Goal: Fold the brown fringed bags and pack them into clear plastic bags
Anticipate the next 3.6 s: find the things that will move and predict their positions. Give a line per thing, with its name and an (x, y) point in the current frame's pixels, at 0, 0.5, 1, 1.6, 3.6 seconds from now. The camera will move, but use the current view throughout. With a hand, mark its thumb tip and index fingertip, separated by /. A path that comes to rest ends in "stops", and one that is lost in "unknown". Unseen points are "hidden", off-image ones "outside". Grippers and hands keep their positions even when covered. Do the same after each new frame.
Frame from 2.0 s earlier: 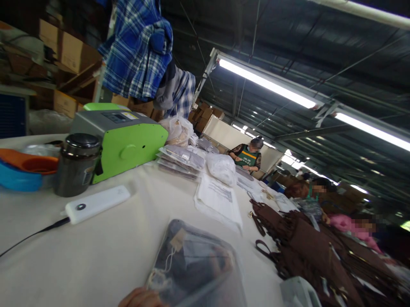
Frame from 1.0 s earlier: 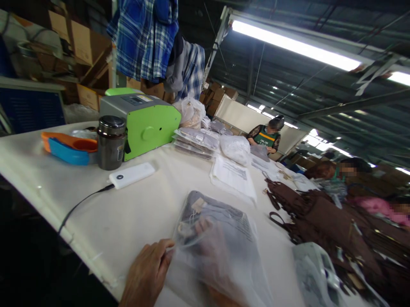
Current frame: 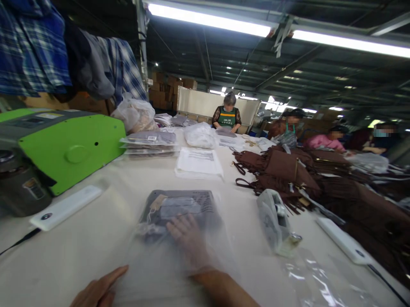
clear plastic bag with folded brown bag inside: (178, 235) (182, 229) (186, 228) (186, 229) (188, 226)
right hand: (170, 237)/(164, 227) (208, 262)/(207, 241) (227, 252)/(216, 236) (202, 220)/(206, 201) (241, 244)/(243, 257)

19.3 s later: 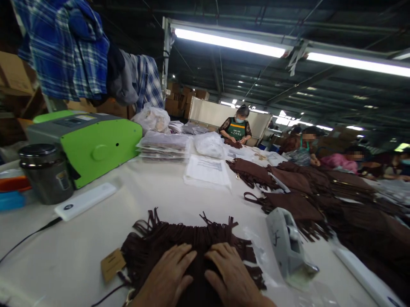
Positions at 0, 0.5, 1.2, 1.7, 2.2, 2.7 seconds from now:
brown fringed bag: (191, 256) (193, 262) (188, 224) (195, 225) (199, 213) (194, 247)
left hand: (183, 273)/(197, 253) (140, 276)/(161, 242) (152, 259)/(166, 240) (138, 213)/(142, 213) (152, 219)/(163, 221) (130, 269)/(155, 260)
right hand: (208, 276)/(204, 259) (235, 263)/(227, 244) (213, 211)/(212, 209) (238, 194)/(242, 193) (240, 226)/(237, 230) (230, 276)/(225, 266)

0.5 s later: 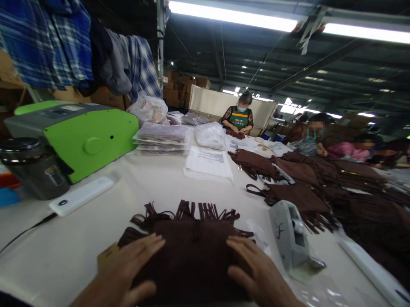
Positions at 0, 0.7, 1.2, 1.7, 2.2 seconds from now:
brown fringed bag: (191, 258) (183, 223) (190, 225) (197, 209) (193, 242)
left hand: (137, 272)/(158, 238) (147, 257)/(162, 237) (128, 212)/(134, 211) (148, 214)/(160, 217) (127, 264)/(152, 255)
right hand: (235, 259)/(227, 239) (209, 212)/(208, 209) (239, 191)/(244, 190) (241, 221)/(238, 226) (229, 271)/(225, 261)

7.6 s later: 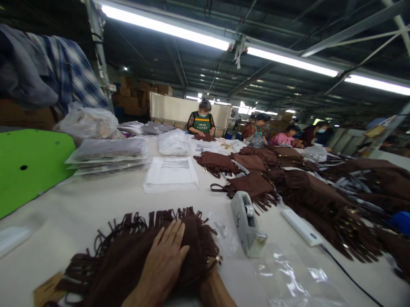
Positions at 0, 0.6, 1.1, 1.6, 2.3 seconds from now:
brown fringed bag: (151, 256) (152, 273) (147, 269) (136, 282) (136, 288)
left hand: (183, 249)/(185, 231) (197, 259)/(191, 232) (186, 259)/(190, 240) (118, 258)/(128, 246) outside

